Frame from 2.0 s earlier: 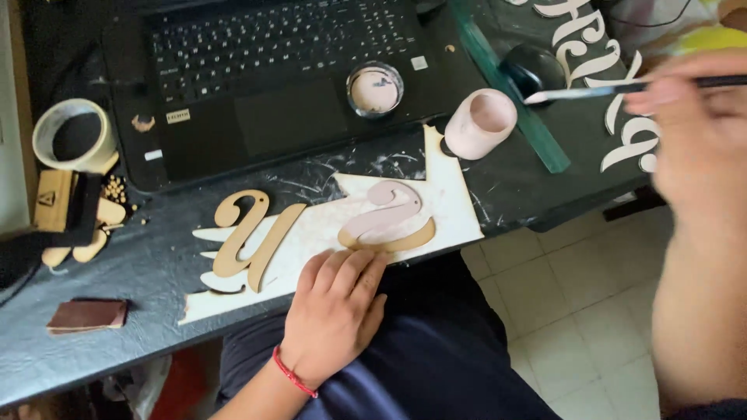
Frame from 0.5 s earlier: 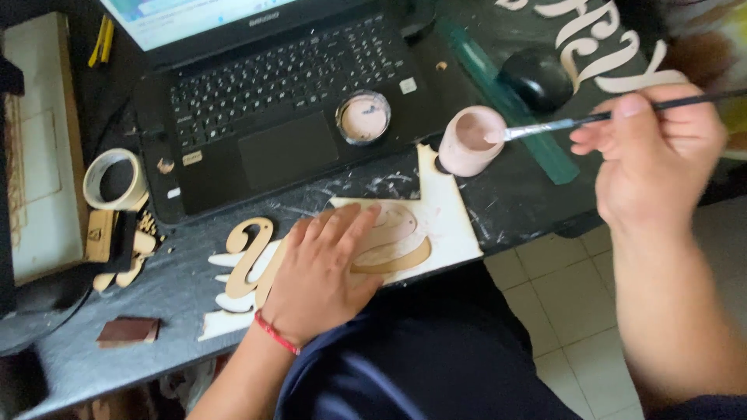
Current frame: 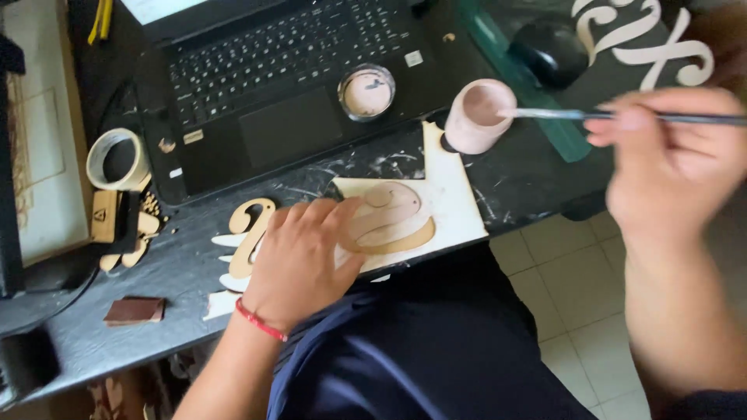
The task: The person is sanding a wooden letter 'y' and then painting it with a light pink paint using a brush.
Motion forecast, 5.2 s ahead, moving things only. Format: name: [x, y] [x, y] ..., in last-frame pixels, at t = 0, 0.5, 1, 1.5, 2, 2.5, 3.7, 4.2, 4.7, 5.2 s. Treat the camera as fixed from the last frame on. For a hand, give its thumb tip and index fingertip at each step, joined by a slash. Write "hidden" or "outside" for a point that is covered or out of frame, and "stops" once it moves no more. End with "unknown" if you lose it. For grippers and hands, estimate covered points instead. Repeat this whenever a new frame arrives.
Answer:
thin black paintbrush: [630, 115] [544, 81] [602, 106] [533, 197] [500, 225] [494, 243] [501, 207] [496, 212] [485, 202] [483, 219]
left hand: [360, 257]/[360, 202] [366, 259]/[361, 203] [388, 268]/[369, 216] [362, 272]/[355, 269] [373, 281]/[372, 270] [375, 274]/[372, 260] [375, 281]/[376, 255] stops
right hand: [628, 100]/[646, 103] [511, 85]/[529, 90] [643, 99]/[626, 101] [503, 187]/[518, 188] [471, 213]/[483, 210] [461, 229]/[473, 227] [464, 189]/[475, 191] [460, 191]/[470, 199] [450, 184]/[457, 190] [451, 198]/[454, 209]

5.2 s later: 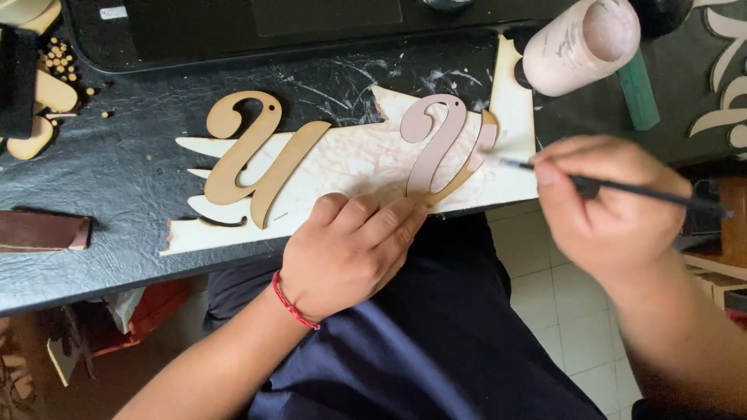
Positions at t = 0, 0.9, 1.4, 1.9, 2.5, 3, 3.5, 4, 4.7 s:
thin black paintbrush: [600, 183] [662, 163] [638, 144] [628, 126] [631, 107] [639, 106] [661, 122] [626, 96] [626, 190]
right hand: [556, 148]/[559, 162] [669, 144]/[642, 151] [581, 126]/[598, 135] [572, 108]/[588, 118] [564, 99]/[588, 106] [571, 91]/[595, 99] [620, 101]/[617, 106] [558, 90]/[582, 95] [581, 181]/[583, 173]

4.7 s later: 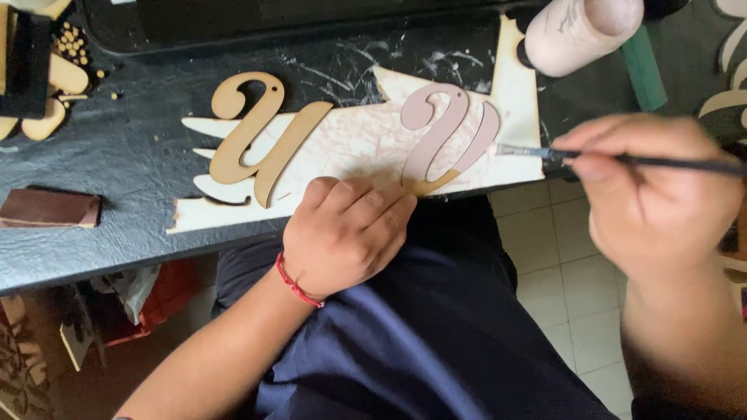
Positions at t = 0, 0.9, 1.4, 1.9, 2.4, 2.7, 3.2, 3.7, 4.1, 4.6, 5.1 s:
thin black paintbrush: [624, 160] [572, 192] [549, 214] [569, 181] [562, 171] [498, 126] [394, 97] [467, 94] [452, 94] [450, 97] [451, 105]
left hand: [413, 220]/[414, 195] [413, 222]/[411, 198] [410, 221]/[409, 200] [409, 223]/[409, 200] [401, 231]/[402, 208] [397, 227]/[403, 199] [399, 223]/[406, 198] [398, 221]/[406, 197] [397, 219]/[406, 196] [399, 220]/[407, 194] [394, 222]/[402, 198]
right hand: [579, 152]/[581, 146] [528, 180]/[543, 178] [484, 205]/[501, 190] [506, 171]/[520, 169] [536, 174]/[545, 158] [440, 152]/[455, 140] [370, 119]/[405, 113] [433, 92]/[458, 105] [418, 88]/[438, 96] [409, 98]/[431, 110] [410, 117]/[427, 114]

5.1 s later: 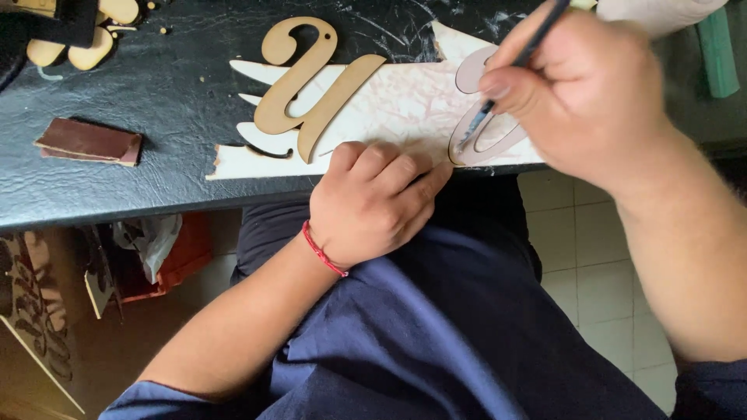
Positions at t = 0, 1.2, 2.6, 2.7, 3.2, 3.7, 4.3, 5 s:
thin black paintbrush: [523, 58] [573, 74] [628, 80] [627, 75] [575, 55] [529, 45] [586, 58] [531, 240]
left hand: [439, 187]/[451, 162] [431, 216]/[434, 196] [431, 212]/[433, 196] [431, 212]/[433, 197] [431, 210]/[431, 194] [429, 214]/[428, 198] stops
right hand: [476, 69]/[492, 70] [517, 76]/[537, 76] [526, 117]/[534, 107] [543, 105]/[544, 102] [506, 91]/[509, 84] [475, 65]/[493, 59] [568, 24]/[557, 47] [491, 235]/[513, 219]

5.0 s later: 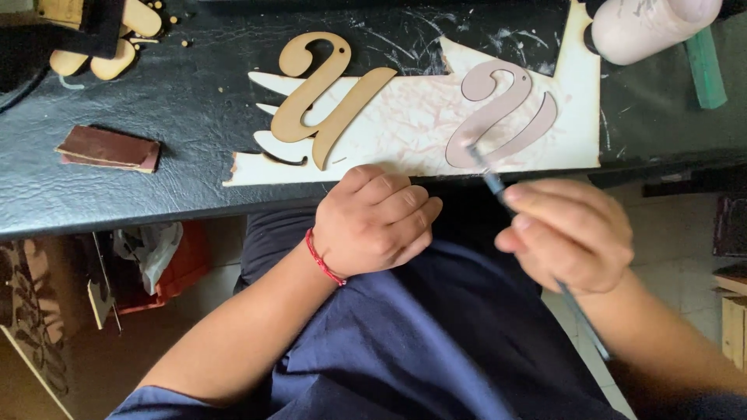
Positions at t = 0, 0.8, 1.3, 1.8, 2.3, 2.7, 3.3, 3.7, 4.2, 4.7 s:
thin black paintbrush: [535, 243] [584, 238] [695, 186] [635, 153] [631, 101] [630, 89] [581, 168] [672, 150] [722, 91] [708, 108]
left hand: [437, 224]/[438, 204] [438, 220]/[439, 205] [443, 218]/[444, 207] [447, 201]/[460, 172] [443, 193]/[465, 166] stops
right hand: [495, 239]/[517, 223] [544, 228]/[559, 213] [671, 176]/[690, 167] [599, 150]/[604, 151] [574, 103]/[595, 91] [601, 74]/[607, 76] [526, 151]/[543, 148] [620, 136]/[636, 142] [672, 83]/[692, 85] [650, 89]/[664, 94]

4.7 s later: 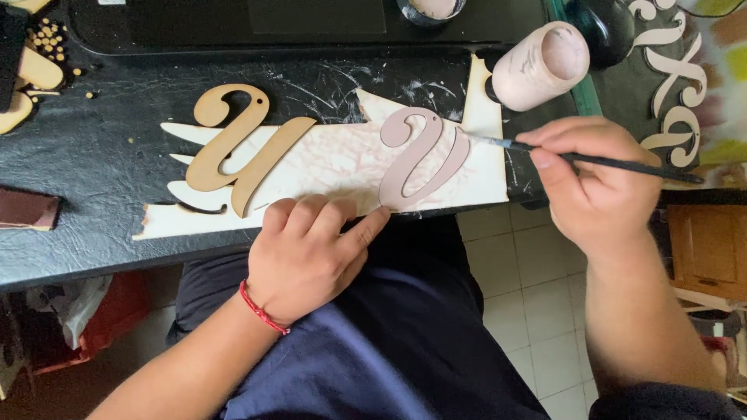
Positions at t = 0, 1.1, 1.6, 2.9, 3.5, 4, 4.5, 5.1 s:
thin black paintbrush: [578, 157] [566, 100] [576, 157] [530, 75] [518, 140] [515, 156] [516, 151] [522, 114]
left hand: [369, 234]/[387, 207] [366, 230]/[384, 206] [366, 229]/[384, 205] [391, 213]/[377, 211] [393, 210]/[376, 199] [391, 212]/[376, 191] [392, 212]/[371, 202] [392, 212]/[372, 196]
right hand: [535, 139]/[545, 145] [542, 89]/[549, 92] [534, 132]/[537, 139] [479, 73]/[497, 55] [480, 137]/[490, 125] [474, 150]/[482, 139] [483, 148]/[491, 138] [484, 104]/[493, 102]

